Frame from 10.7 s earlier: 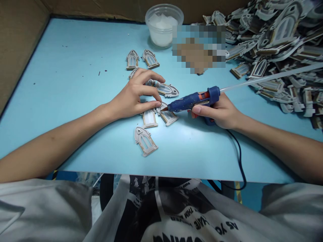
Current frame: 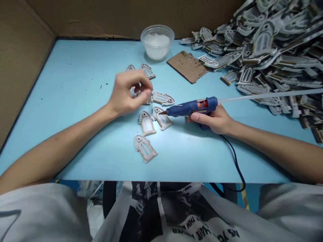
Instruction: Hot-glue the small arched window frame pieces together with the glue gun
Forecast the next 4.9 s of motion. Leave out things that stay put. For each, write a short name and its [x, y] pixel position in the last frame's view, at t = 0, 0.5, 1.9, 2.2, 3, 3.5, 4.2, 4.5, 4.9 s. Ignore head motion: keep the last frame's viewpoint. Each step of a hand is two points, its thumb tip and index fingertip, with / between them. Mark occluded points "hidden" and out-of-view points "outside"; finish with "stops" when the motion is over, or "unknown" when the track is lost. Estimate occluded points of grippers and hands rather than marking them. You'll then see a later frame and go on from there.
blue hot glue gun: [197, 108] [196, 109] [193, 110] [194, 110] [207, 87] [206, 87] [208, 89] [196, 108] [191, 105]
small arched window frame: [163, 118] [164, 118] [167, 119] [166, 119] [162, 120] [162, 115] [163, 116] [164, 113] [166, 112]
small arched window frame: [147, 124] [147, 124] [147, 124] [147, 124] [145, 131] [141, 129] stops
small arched window frame: [145, 149] [145, 149] [145, 149] [145, 149] [144, 151] [139, 158] stops
right hand: [184, 117]/[194, 121] [184, 118]/[195, 121] [183, 118]/[198, 121] [182, 119]/[199, 121] [199, 89]/[194, 104] [199, 89]/[194, 103] [198, 96]/[197, 108] [183, 116]/[196, 122] [181, 111]/[192, 119]

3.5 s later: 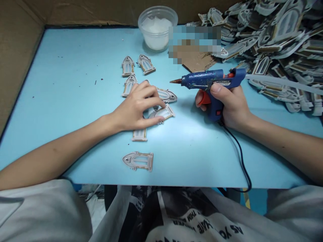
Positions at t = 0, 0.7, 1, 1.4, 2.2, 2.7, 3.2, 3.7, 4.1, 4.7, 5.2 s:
blue hot glue gun: [216, 81] [217, 85] [201, 107] [196, 102] [194, 102] [196, 110] [205, 94] [197, 106] [192, 103] [191, 106] [198, 101]
small arched window frame: [163, 114] [164, 115] [165, 111] [167, 110] [168, 111] [168, 104] [184, 90] stops
small arched window frame: hidden hidden hidden hidden hidden [143, 91] [159, 104] [162, 110] [166, 113] stops
left hand: [161, 116]/[167, 107] [157, 114]/[166, 106] [159, 117]/[161, 103] [160, 116]/[159, 104] [161, 116]/[160, 105] [136, 85]/[139, 87] [161, 111]/[156, 92] [156, 114]/[167, 97] [158, 114]/[169, 100] [160, 115]/[169, 101] [161, 117]/[170, 99]
right hand: [207, 84]/[199, 101] [206, 93]/[202, 106] [187, 116]/[201, 122] [184, 110]/[196, 118] [182, 111]/[200, 119] [185, 121]/[180, 114] [194, 103]/[191, 110] [185, 116]/[188, 119] [180, 113]/[188, 118] [180, 115]/[200, 119] [184, 109]/[196, 117]

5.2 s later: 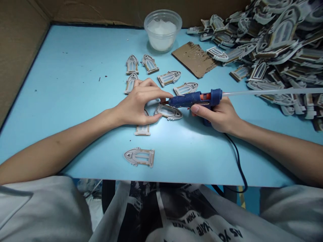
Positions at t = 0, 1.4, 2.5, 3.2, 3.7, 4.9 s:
blue hot glue gun: [199, 100] [208, 102] [204, 96] [206, 96] [206, 94] [186, 92]
small arched window frame: [131, 83] [131, 83] [131, 81] [148, 99] [145, 99] [152, 103]
left hand: [163, 115]/[172, 98] [164, 116]/[174, 86] [134, 78]/[138, 75] [151, 89]/[150, 85] [140, 80]/[147, 79] [151, 110]/[147, 99]
right hand: [185, 107]/[196, 116] [195, 111]/[207, 116] [192, 103]/[201, 113] [192, 103]/[197, 111] [194, 102]/[197, 111] [175, 99]/[187, 108]

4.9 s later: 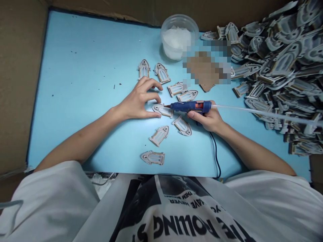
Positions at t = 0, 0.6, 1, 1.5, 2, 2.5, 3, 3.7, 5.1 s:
blue hot glue gun: [194, 107] [206, 99] [206, 97] [205, 97] [189, 107] [187, 107] [200, 102] [199, 104] [208, 89]
left hand: [163, 119]/[158, 105] [162, 116]/[168, 108] [161, 115]/[168, 112] [162, 117]/[171, 111] [164, 119]/[170, 97] [164, 119]/[171, 96] [163, 120]/[170, 97] [160, 109]/[169, 96] [164, 108]/[167, 89]
right hand: [185, 113]/[193, 118] [200, 104]/[195, 111] [201, 103]/[196, 109] [201, 103]/[195, 110] [180, 113]/[189, 118] [180, 113]/[190, 117] [192, 109]/[189, 113] [190, 110]/[190, 113] [206, 93]/[196, 102]

